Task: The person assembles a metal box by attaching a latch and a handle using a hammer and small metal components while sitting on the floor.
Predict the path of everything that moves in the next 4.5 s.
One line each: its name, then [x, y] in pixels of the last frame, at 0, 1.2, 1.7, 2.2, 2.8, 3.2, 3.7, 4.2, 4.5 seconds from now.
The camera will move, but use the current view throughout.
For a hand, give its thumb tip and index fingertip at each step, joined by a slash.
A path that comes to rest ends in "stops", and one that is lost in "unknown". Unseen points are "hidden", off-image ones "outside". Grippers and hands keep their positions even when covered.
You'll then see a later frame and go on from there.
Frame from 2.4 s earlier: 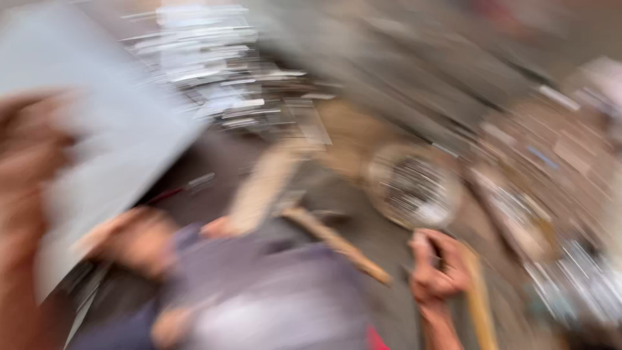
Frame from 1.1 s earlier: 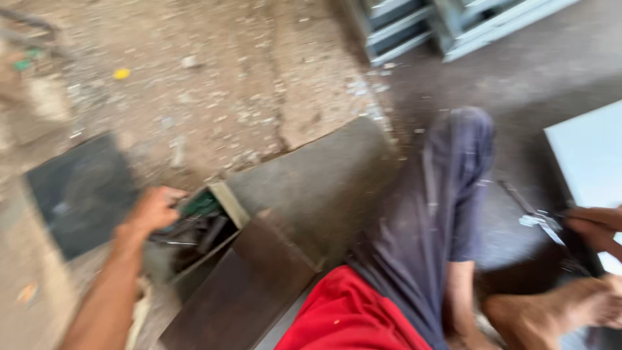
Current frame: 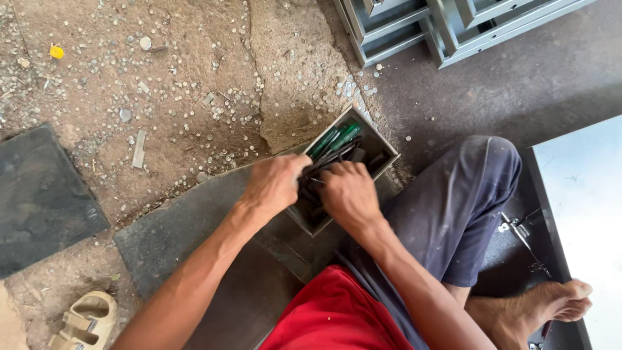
galvanized sheet-metal lid: [588, 224] [588, 224] [598, 251] outside outside stops
small open metal toolbox: [340, 167] outside hidden hidden hidden hidden hidden hidden hidden
left hand: [297, 176]/[305, 161] outside outside outside outside outside outside stops
right hand: [327, 186]/[328, 181] outside outside outside outside outside outside outside outside

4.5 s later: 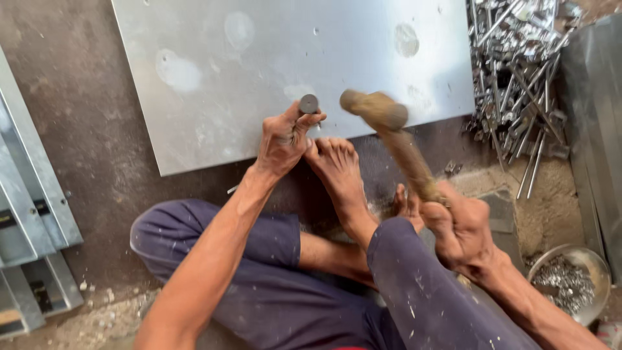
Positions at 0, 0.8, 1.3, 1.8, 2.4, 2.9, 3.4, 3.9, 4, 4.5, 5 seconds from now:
galvanized sheet-metal lid: [296, 63] [296, 63] [296, 63] [296, 63] [296, 63] [296, 63] [296, 63] [300, 56] [296, 47] [280, 45] [280, 45]
flat-headed steel punch: [311, 109] [329, 112] [327, 115] [347, 72] [351, 101] [350, 105] [351, 110] [125, 91] [116, 89] [119, 111] [281, 51]
wooden-handled ball-peen hammer: [403, 151] [430, 152] [395, 158] [409, 137] [421, 128] [448, 150] [435, 151] [502, 60] [507, 41] [418, 78] [336, 100]
left hand: [315, 119]/[317, 112] [334, 120]/[335, 111] [332, 110]/[337, 106] [367, 76]/[367, 71] [365, 99]/[367, 88] [373, 110]/[376, 100] [372, 112]/[377, 104] [182, 85]/[184, 82] [141, 86]/[137, 85] [130, 83]/[133, 75] [278, 36]/[278, 31]
right hand: [425, 204]/[422, 207] [445, 211]/[435, 211] [430, 206]/[422, 207] [420, 182]/[420, 197] [446, 188]/[441, 201] [453, 206]/[435, 197] [454, 204]/[441, 203] [459, 114]/[474, 126] [453, 98]/[474, 105] [418, 124]/[423, 128] [359, 139]/[369, 147]

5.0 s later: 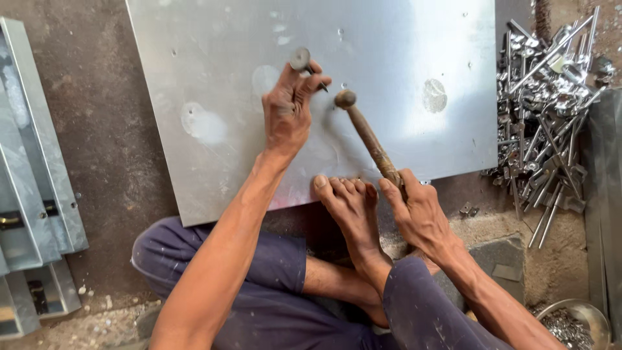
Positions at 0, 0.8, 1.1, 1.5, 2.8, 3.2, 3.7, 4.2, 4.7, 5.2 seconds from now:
galvanized sheet-metal lid: [323, 92] [323, 92] [323, 92] [323, 92] [308, 71] [320, 62] [321, 75] [305, 72] stops
flat-headed steel punch: [310, 71] [329, 85] [339, 75] [342, 81] hidden [336, 239] stops
wooden-handled ball-peen hammer: [369, 141] [414, 123] [419, 128] [519, 125] hidden hidden [468, 276] stops
sliding bolt latch with red tag: [296, 207] [296, 207] [296, 207] [296, 207] [296, 207] [296, 207] [296, 207] [304, 207] [318, 231] [318, 234]
left hand: [321, 76]/[321, 70] [330, 94]/[331, 85] [331, 84]/[337, 68] [349, 89]/[348, 81] [244, 175]/[270, 191] [255, 165]/[276, 181] [266, 182]/[264, 176] [313, 210]/[289, 177] [303, 243]/[305, 215] [291, 230]/[291, 216]
right hand: [387, 181]/[395, 187] [409, 182]/[416, 187] [426, 188]/[427, 201] [461, 194]/[452, 203] [400, 154]/[397, 166] [408, 146]/[406, 161] [497, 136]/[513, 125] [506, 105]/[511, 88] [504, 112]/[503, 108] [496, 113]/[483, 85]

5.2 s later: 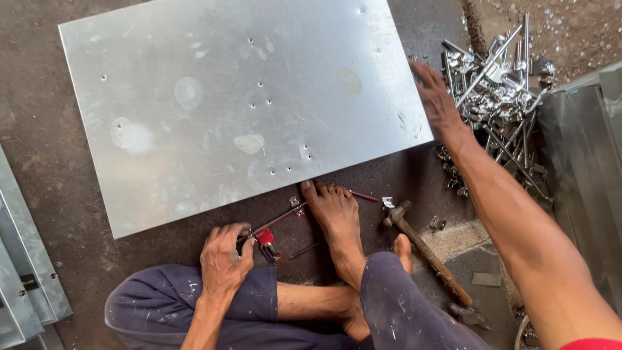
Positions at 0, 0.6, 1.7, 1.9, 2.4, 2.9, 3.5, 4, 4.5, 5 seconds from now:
sliding bolt latch with red tag: [265, 233] [259, 219] [206, 219] stops
small chrome latch bracket: hidden hidden [302, 179] [300, 182] [307, 190] [286, 190] [274, 193] [288, 195] [286, 193] [281, 185]
left hand: [248, 240]/[246, 226] [242, 225]/[240, 211] [304, 193]/[305, 179] [305, 199]/[305, 183] [304, 206]/[305, 194] [283, 202]/[284, 193] [271, 205]/[271, 196] [277, 203]/[280, 192] [274, 200]/[279, 190] [265, 184]/[268, 175]
right hand: [418, 91]/[398, 69] [404, 156]/[399, 142] [315, 189]/[314, 183] [310, 195]/[310, 188] [327, 191]/[321, 186] [326, 181]/[321, 172] [297, 179]/[299, 174] [292, 193]/[294, 186] [295, 190]/[293, 184] [287, 176]/[288, 163]

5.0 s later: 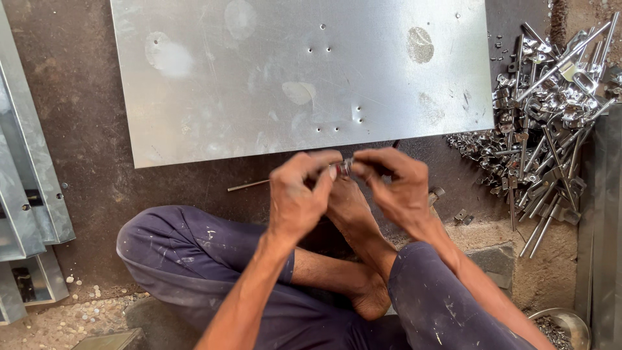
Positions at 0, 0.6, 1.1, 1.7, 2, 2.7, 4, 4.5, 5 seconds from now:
galvanized sheet-metal lid: [305, 44] [305, 44] [320, 35] outside [355, 3] [311, 21] [294, 61] [291, 69] [299, 70]
wooden-handled ball-peen hammer: [435, 199] [435, 199] [435, 199] [435, 199] [435, 199] [435, 199] [435, 199] [470, 255] [418, 177]
small chrome latch bracket: [345, 168] [336, 122] [344, 126] outside hidden hidden hidden hidden hidden
red pen: [396, 144] hidden hidden hidden hidden hidden [414, 186] [415, 203] [415, 203]
steel anvil block: hidden hidden hidden [356, 192] [356, 192] [374, 176] hidden hidden hidden
left hand: [328, 163]/[333, 153] [323, 115]/[323, 108] [320, 158]/[317, 155] [445, 147]/[488, 177] [296, 131]/[299, 119] [321, 115]/[326, 107] [334, 151]/[331, 138] [328, 161]/[316, 140] [332, 162]/[323, 144]
right hand: [354, 160]/[358, 146] [347, 117]/[348, 113] [355, 155]/[341, 125] outside [405, 77]/[404, 89] [357, 180]/[373, 129] [427, 140]/[426, 146] [476, 281]/[482, 270] [425, 218]/[418, 225]

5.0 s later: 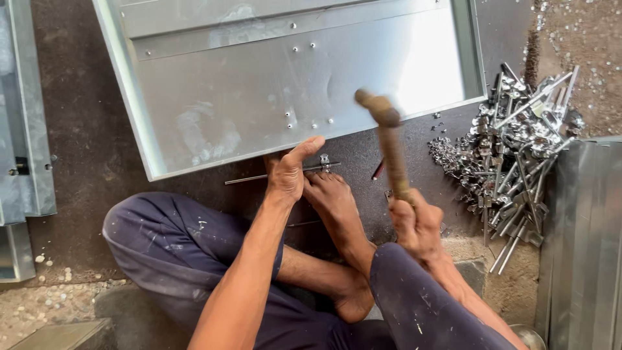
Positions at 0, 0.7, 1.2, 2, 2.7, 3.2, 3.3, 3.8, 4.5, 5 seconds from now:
galvanized sheet-metal lid: [294, 56] [307, 36] [305, 44] [306, 49] [329, 25] [346, 17] [345, 25] [340, 20] [324, 26] [324, 26]
wooden-handled ball-peen hammer: [392, 151] [400, 143] [445, 188] [375, 159] [439, 46] [396, 132] [401, 135] [451, 138] [426, 194] [422, 191]
small chrome latch bracket: [405, 195] [405, 195] [405, 195] [405, 195] [405, 195] [405, 195] [405, 195] [405, 195] [405, 195] [386, 172]
left hand: [318, 144]/[310, 128] [321, 141]/[306, 116] [306, 139]/[309, 130] [315, 143]/[298, 122] [331, 123]/[331, 124] [319, 126]/[306, 107] [318, 124]/[309, 111] [313, 128]/[298, 107] [375, 199]/[380, 193] [372, 181]/[378, 164]
right hand: [397, 196]/[390, 205] [404, 197]/[410, 188] [445, 221]/[447, 232] [394, 195]/[398, 200] [404, 109]/[415, 119] [402, 192]/[394, 193] [396, 183]/[390, 182] [425, 199]/[416, 202] [438, 227]/[450, 221] [434, 135]/[436, 132]

